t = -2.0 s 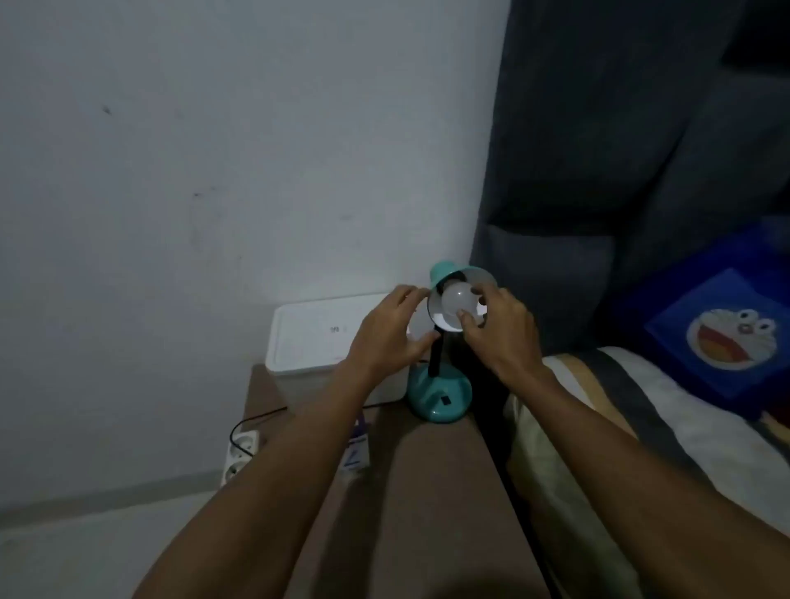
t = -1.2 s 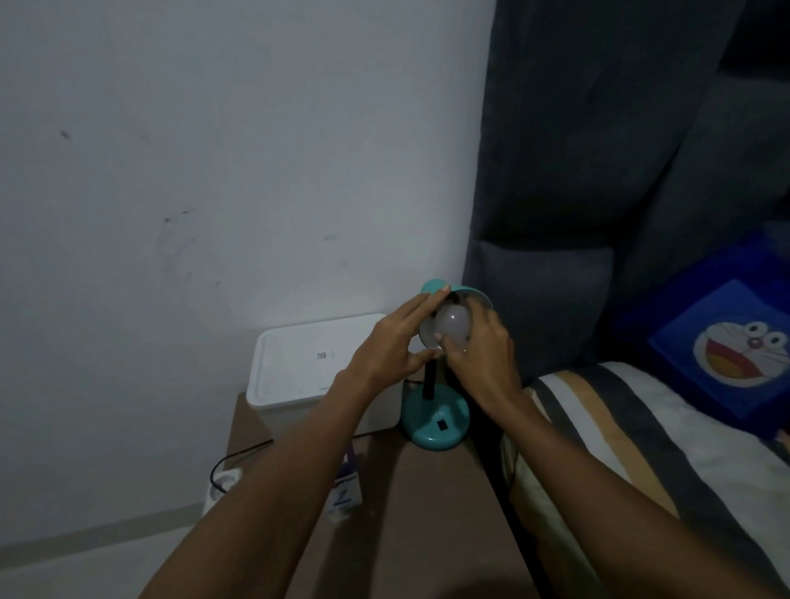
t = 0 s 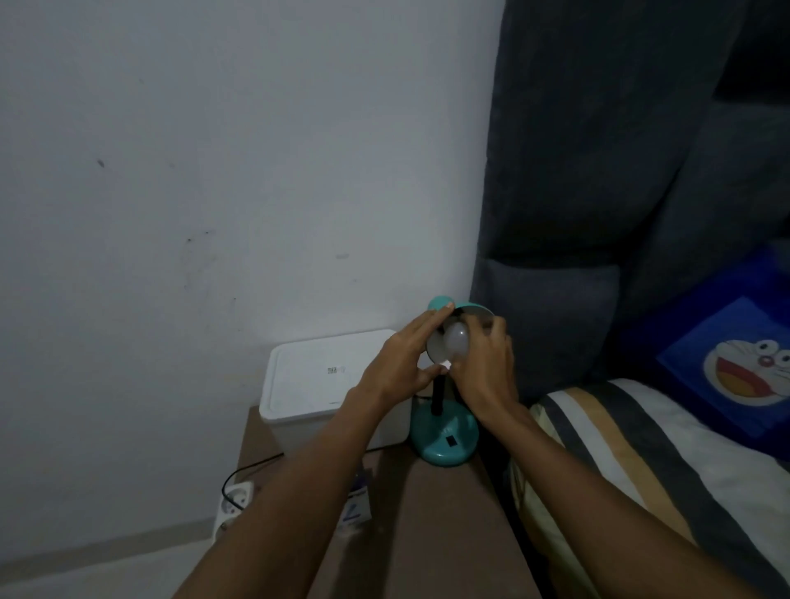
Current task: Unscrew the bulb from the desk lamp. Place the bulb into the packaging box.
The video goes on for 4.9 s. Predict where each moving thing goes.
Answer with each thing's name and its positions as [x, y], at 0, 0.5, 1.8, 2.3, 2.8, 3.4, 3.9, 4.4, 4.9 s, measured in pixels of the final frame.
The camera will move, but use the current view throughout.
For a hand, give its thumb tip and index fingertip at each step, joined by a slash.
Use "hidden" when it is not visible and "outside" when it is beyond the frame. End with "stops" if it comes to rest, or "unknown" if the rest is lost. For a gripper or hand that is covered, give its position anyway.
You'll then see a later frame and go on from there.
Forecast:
white light bulb: [457, 337] [457, 337] [459, 339] [457, 335] [457, 336] [468, 344] [430, 419] [394, 492] [392, 496]
purple and white bulb carton: [357, 503] [357, 503] [357, 503] [357, 503] [357, 503] [357, 503] [357, 503] [349, 484] [351, 483]
left hand: [448, 368]/[446, 305] [448, 366]/[446, 304] [445, 365]/[445, 303] [445, 366]/[446, 301] [443, 365]/[442, 303] [441, 384]/[446, 301] [368, 471]/[342, 403] [362, 508]/[325, 451] [357, 506]/[321, 452]
right hand: [452, 353]/[463, 319] [445, 344]/[466, 312] [446, 347]/[472, 321] [448, 338]/[455, 312] [448, 338]/[456, 313] [465, 357]/[469, 321] [429, 434]/[436, 397] [397, 494]/[405, 473] [395, 498]/[404, 470]

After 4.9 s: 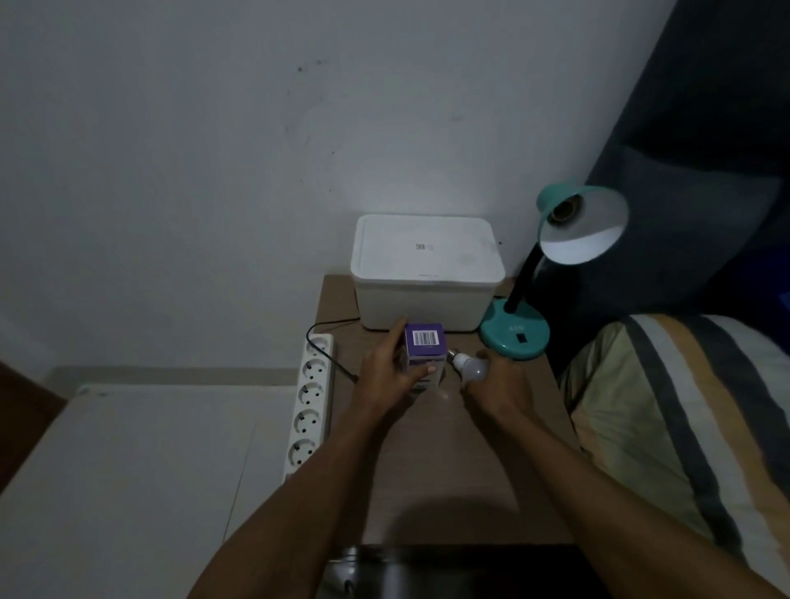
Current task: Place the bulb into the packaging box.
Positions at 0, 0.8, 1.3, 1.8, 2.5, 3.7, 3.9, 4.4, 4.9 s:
white light bulb: hidden hidden [423, 343] [423, 343] [426, 329] [464, 364] [463, 371] [455, 372] [453, 374]
left hand: [434, 370]/[403, 318] [427, 370]/[405, 317] [427, 364]/[400, 304] [427, 367]/[410, 305] [425, 365]/[405, 302] [429, 366]/[394, 301] [428, 369]/[405, 304] [425, 368]/[410, 309] [426, 369]/[416, 313]
right hand: [468, 371]/[478, 351] [430, 350]/[423, 340] [435, 312]/[430, 306] [437, 314]/[436, 308] [423, 326]/[423, 322] [457, 296]/[440, 316] [440, 326]/[439, 327] [430, 329]/[447, 329] [429, 332]/[446, 347]

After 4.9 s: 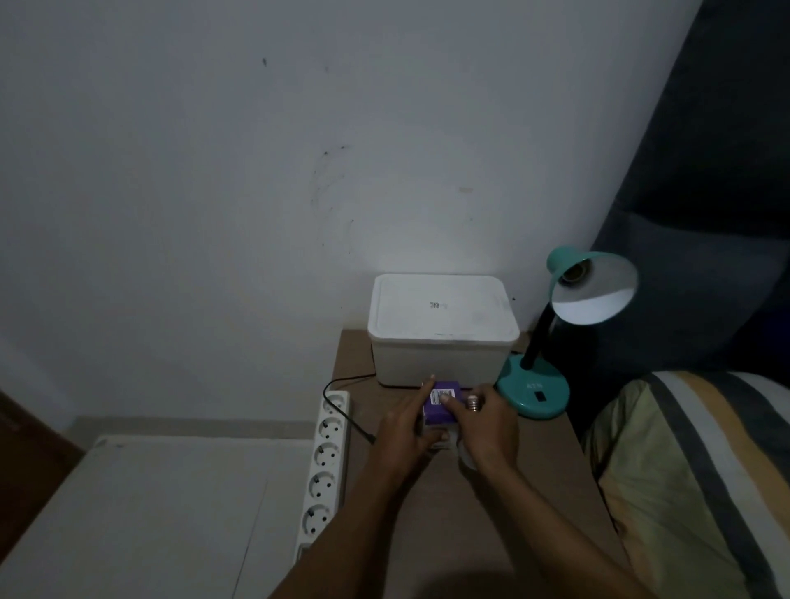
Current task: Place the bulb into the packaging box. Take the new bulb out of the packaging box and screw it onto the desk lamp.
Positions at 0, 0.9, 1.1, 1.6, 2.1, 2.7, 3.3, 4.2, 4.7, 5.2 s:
white light bulb: [470, 438] [572, 357] [623, 338] [625, 297] [602, 287] [609, 282] [601, 286] stops
purple and white bulb carton: [441, 414] [463, 424] stops
left hand: [442, 430]/[431, 372] [498, 406]/[476, 323] [557, 377]/[536, 290] [579, 340]/[583, 247] [568, 321]/[581, 254] stops
right hand: [444, 393]/[462, 408] [549, 342]/[559, 330] [624, 306]/[625, 295] [605, 284]/[606, 282] [590, 276]/[610, 270] [599, 285]/[622, 266] [594, 282]/[618, 282] [601, 275]/[617, 266] stops

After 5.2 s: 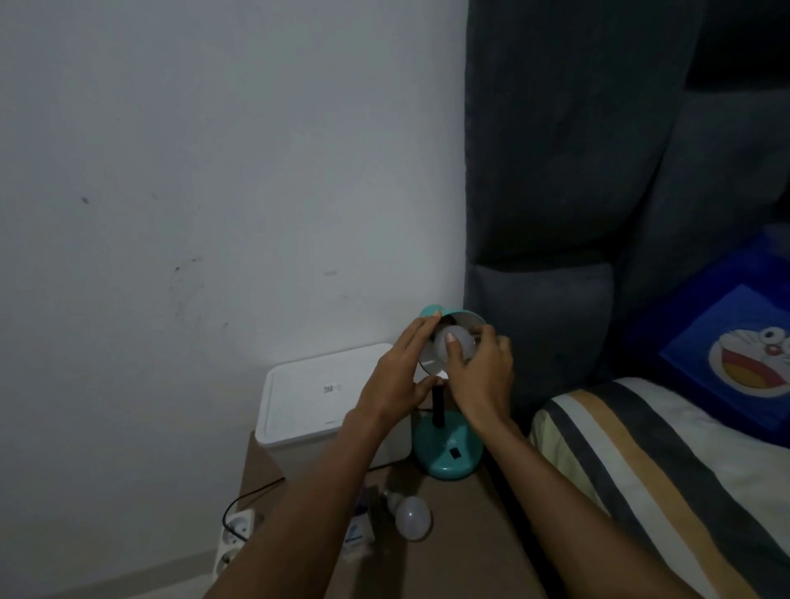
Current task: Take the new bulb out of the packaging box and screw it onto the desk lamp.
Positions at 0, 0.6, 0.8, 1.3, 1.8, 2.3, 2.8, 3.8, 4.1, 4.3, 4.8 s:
right hand: [452, 334]/[470, 326] [447, 339]/[463, 325] [448, 338]/[469, 338] [439, 338]/[460, 337] [441, 340]/[469, 332] [440, 336]/[466, 337] [442, 338]/[466, 334] [441, 338]/[464, 334] [448, 331]/[466, 324] [440, 340]/[463, 331] [435, 347]/[456, 320]

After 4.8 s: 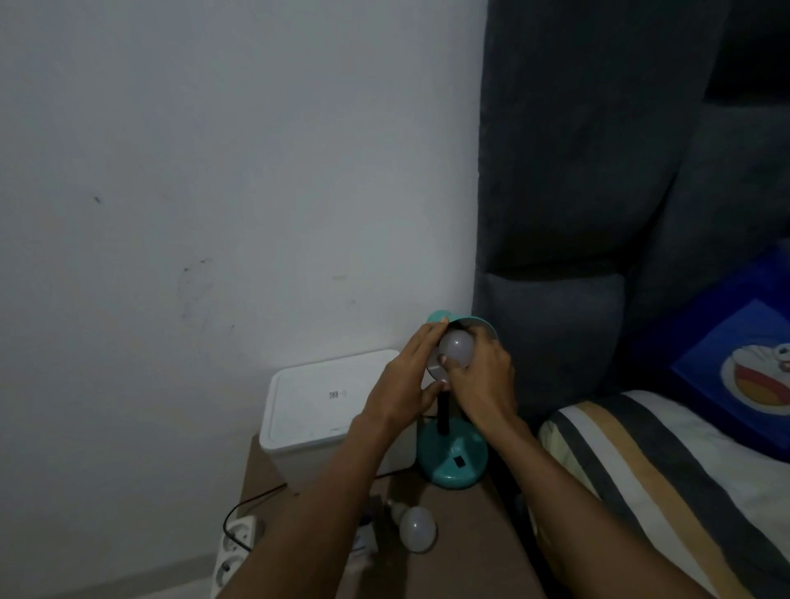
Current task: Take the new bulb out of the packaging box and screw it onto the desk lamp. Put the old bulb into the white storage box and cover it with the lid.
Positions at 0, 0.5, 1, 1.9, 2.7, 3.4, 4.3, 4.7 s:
white storage box lid: [336, 395] [336, 395] [336, 395] [332, 397] [321, 382] [344, 550] outside outside
left hand: [445, 382]/[439, 320] [443, 386]/[441, 323] [448, 393]/[446, 322] [323, 447]/[281, 392] [306, 427]/[266, 377] outside/[257, 557] outside [313, 548]/[270, 516]
right hand: [444, 355]/[466, 328] [443, 347]/[467, 336] [451, 342]/[468, 332] [338, 439]/[390, 377] [332, 425]/[389, 364] [404, 569]/[443, 503] outside [416, 578]/[432, 541]

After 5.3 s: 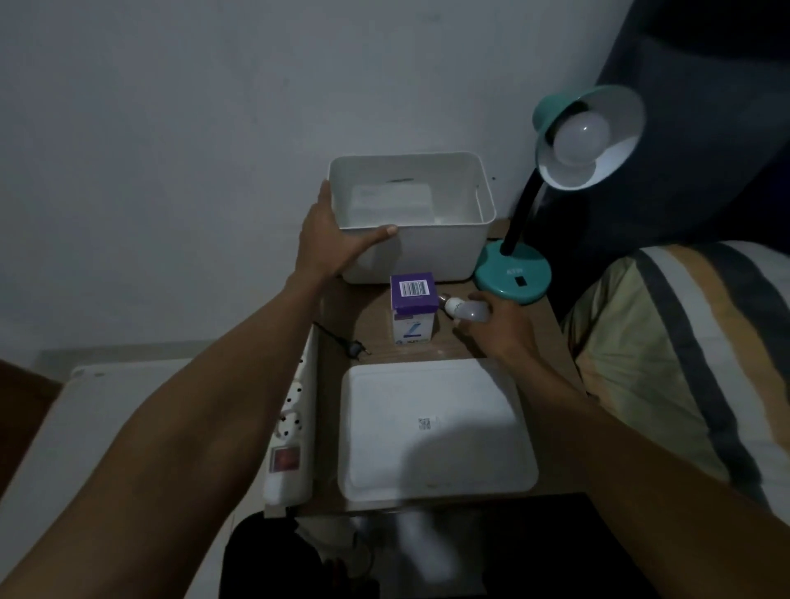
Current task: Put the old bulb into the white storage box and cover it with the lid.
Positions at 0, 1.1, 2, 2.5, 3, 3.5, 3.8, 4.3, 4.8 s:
white light bulb: [468, 310] hidden [410, 221] hidden hidden hidden hidden hidden hidden
white storage box lid: [434, 427] [434, 427] [434, 427] [432, 430] [435, 410] [419, 273] [407, 203] [404, 183] [409, 184]
left hand: [395, 228]/[343, 187] [393, 221]/[337, 185] [377, 310]/[341, 296] [416, 429]/[355, 390] [420, 432]/[356, 385] [405, 305]/[342, 272] [389, 222]/[333, 198] [391, 194]/[352, 189] [388, 194]/[350, 187]
right hand: [458, 325]/[474, 295] [412, 213]/[412, 197] [472, 277]/[475, 251] [496, 428]/[503, 392] [488, 409]/[512, 363] [486, 273]/[517, 233] [463, 209]/[493, 177] [455, 190]/[476, 182] [466, 198]/[482, 196]

